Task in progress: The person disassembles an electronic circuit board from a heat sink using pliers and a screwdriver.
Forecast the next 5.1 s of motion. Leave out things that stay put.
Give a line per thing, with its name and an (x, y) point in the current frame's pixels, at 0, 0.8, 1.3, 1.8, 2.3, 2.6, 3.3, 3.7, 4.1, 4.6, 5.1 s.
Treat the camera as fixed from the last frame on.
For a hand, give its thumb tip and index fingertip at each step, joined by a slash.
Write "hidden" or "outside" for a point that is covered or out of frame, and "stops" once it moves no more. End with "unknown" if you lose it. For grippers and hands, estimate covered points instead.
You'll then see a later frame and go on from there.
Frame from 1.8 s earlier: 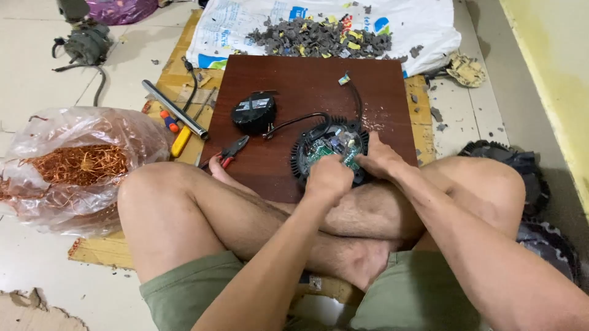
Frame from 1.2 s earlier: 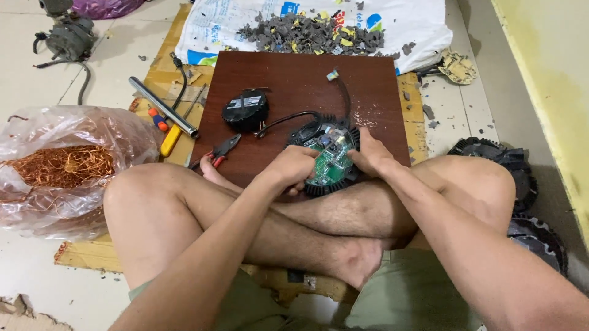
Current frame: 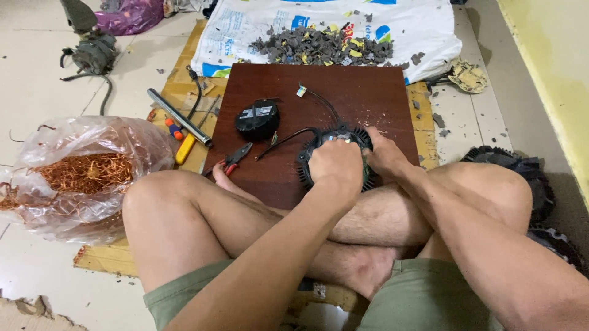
blue-handled screwdriver: hidden hidden (304, 150) (307, 151) (310, 152) (307, 149) (308, 151) (308, 152) (308, 162) (300, 168) (297, 173)
left hand: (346, 159)/(343, 165) (332, 157)/(335, 160) (302, 154)/(309, 152) (335, 159)/(336, 161) (313, 154)/(295, 164) (306, 147)/(296, 162) (322, 153)/(313, 159) (305, 148)/(293, 160) (308, 170)/(302, 168) (297, 178)/(298, 170) (297, 180)/(298, 177)
right hand: (364, 152)/(363, 129) (361, 155)/(361, 135) (366, 148)/(366, 129) (360, 145)/(362, 125) (363, 145)/(362, 123) (364, 144)/(363, 124) (363, 150)/(366, 131) (367, 149)/(366, 132) (343, 137)/(365, 129) (339, 139)/(356, 127) (349, 170)/(385, 164)

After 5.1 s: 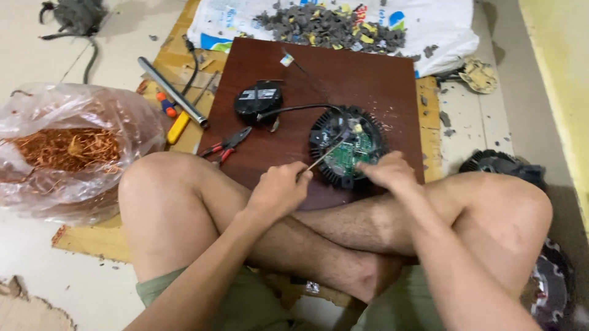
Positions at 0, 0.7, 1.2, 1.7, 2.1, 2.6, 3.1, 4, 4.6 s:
black finned heat sink with green circuit board: (347, 147) (348, 134) (352, 133) (358, 131) (355, 144) (355, 143) (350, 144) (359, 146) (361, 134)
blue-handled screwdriver: (307, 169) (298, 172) (296, 171) (299, 173) (302, 177) (303, 178) (319, 178) (308, 173) (339, 175)
left hand: (307, 177)/(307, 173) (301, 182)/(298, 174) (299, 183)/(297, 173) (298, 181)/(303, 173) (296, 186)/(300, 184) (298, 182)/(303, 181) (320, 174)/(324, 178) (310, 170)/(312, 174) (343, 182)/(340, 172)
right hand: (356, 166)/(393, 163) (345, 161)/(367, 160) (370, 154)/(386, 156) (385, 144)/(405, 139) (384, 133)/(394, 126) (377, 126)/(390, 120) (372, 135)/(380, 118) (385, 138)/(389, 125) (389, 134)/(402, 121)

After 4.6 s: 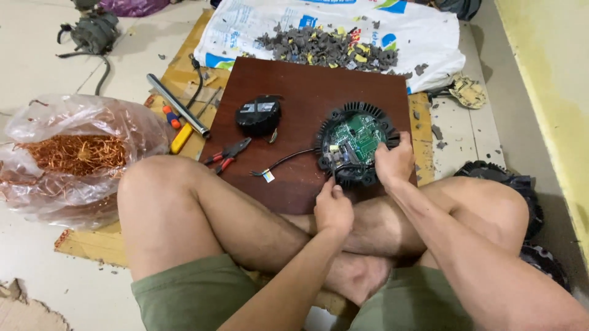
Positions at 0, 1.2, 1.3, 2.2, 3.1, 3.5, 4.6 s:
black finned heat sink with green circuit board: (355, 143) (345, 149) (345, 149) (351, 145) (355, 145) (349, 147) (354, 156)
blue-handled screwdriver: (333, 180) (303, 183) (303, 184) (311, 180) (326, 185) (314, 182) (317, 175)
left hand: (337, 186)/(335, 178) (300, 193)/(301, 191) (298, 193)/(301, 191) (309, 185)/(312, 178) (321, 192)/(322, 186) (319, 194)/(314, 190) (318, 181)/(319, 176)
right hand: (381, 143)/(393, 132) (371, 145)/(379, 133) (372, 147)/(379, 134) (379, 144)/(383, 135) (384, 144)/(389, 138) (376, 149)/(384, 139) (370, 125)/(383, 131)

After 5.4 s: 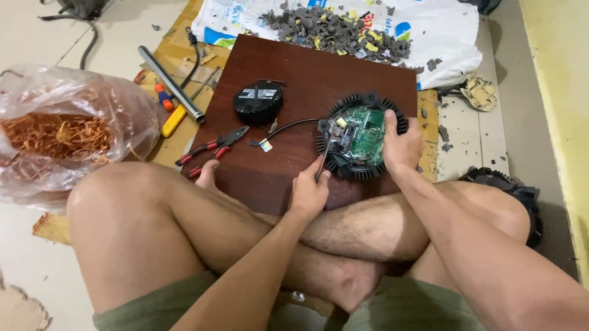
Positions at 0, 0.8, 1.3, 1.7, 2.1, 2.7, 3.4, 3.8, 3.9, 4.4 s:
black finned heat sink with green circuit board: (360, 136) (342, 145) (339, 161) stops
blue-handled screwdriver: (321, 167) (319, 154) (308, 163) (308, 169) (318, 154) (241, 145) (251, 179) stops
left hand: (326, 175)/(323, 159) (321, 162)/(320, 156) (312, 170)/(313, 166) (313, 176)/(314, 169) (318, 168)/(319, 159) (248, 162)/(241, 159) (226, 140)/(224, 145) (180, 150)/(176, 148) (187, 150)/(182, 152) (186, 158)/(175, 159)
right hand: (388, 111)/(399, 121) (366, 124)/(374, 128) (299, 193)/(301, 188) (280, 189)/(279, 185) (274, 187)/(272, 185) (272, 178)/(280, 173) (267, 189)/(287, 172) (272, 198)/(290, 171) (274, 198)/(291, 172) (292, 173)/(293, 181)

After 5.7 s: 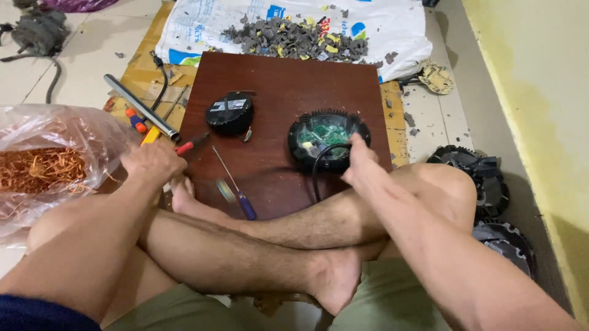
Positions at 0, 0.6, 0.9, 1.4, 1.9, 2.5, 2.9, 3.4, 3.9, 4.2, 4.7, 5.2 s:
red and black pliers: (184, 148) (271, 172) (281, 180) (292, 186) (296, 183) (304, 195) (311, 186) (285, 164) (267, 182) (291, 188) (290, 193) (300, 189)
left hand: (162, 156)/(163, 156) (264, 181)/(256, 163) (270, 177)/(266, 168) (300, 193)/(290, 197) (295, 189)/(291, 198) (305, 193)/(310, 197) (304, 179)/(320, 177) (284, 181)/(276, 181) (284, 175)/(271, 171) (302, 180)/(295, 198) (295, 186)/(297, 194) (302, 175)/(311, 170)
right hand: (347, 137)/(355, 149) (345, 133)/(356, 122) (344, 134)/(357, 126) (343, 119)/(359, 125) (335, 107)/(353, 110) (328, 114)/(349, 111) (367, 122)/(368, 138) (365, 124)/(377, 136) (337, 135)/(357, 139) (343, 132)/(360, 137) (349, 122)/(361, 128) (365, 127)/(366, 141)

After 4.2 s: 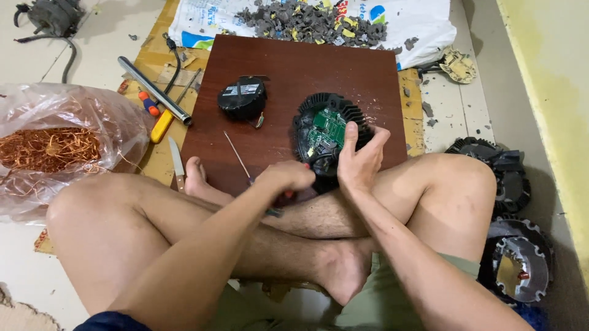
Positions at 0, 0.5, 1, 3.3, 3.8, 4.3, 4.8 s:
black finned heat sink with green circuit board: (331, 138) (329, 136) (332, 133) (365, 128) (377, 109) stops
red and black pliers: (294, 179) (290, 184) (301, 181) (292, 164) (295, 174) (275, 173) (243, 146)
small yellow electronic component: (310, 153) (310, 153) (310, 153) (297, 127) (316, 139) (334, 147) (300, 152)
left hand: (307, 172)/(300, 190) (300, 178)/(301, 186) (307, 167)/(316, 162) (298, 171)/(301, 166) (298, 183)/(304, 178) (279, 178)/(281, 177) (250, 148)/(230, 148)
right hand: (351, 124)/(368, 129) (357, 113)/(370, 120) (374, 120)/(375, 134) (388, 168)/(396, 166) (348, 134)/(345, 136) (329, 140)/(330, 138) (314, 158)/(319, 146)

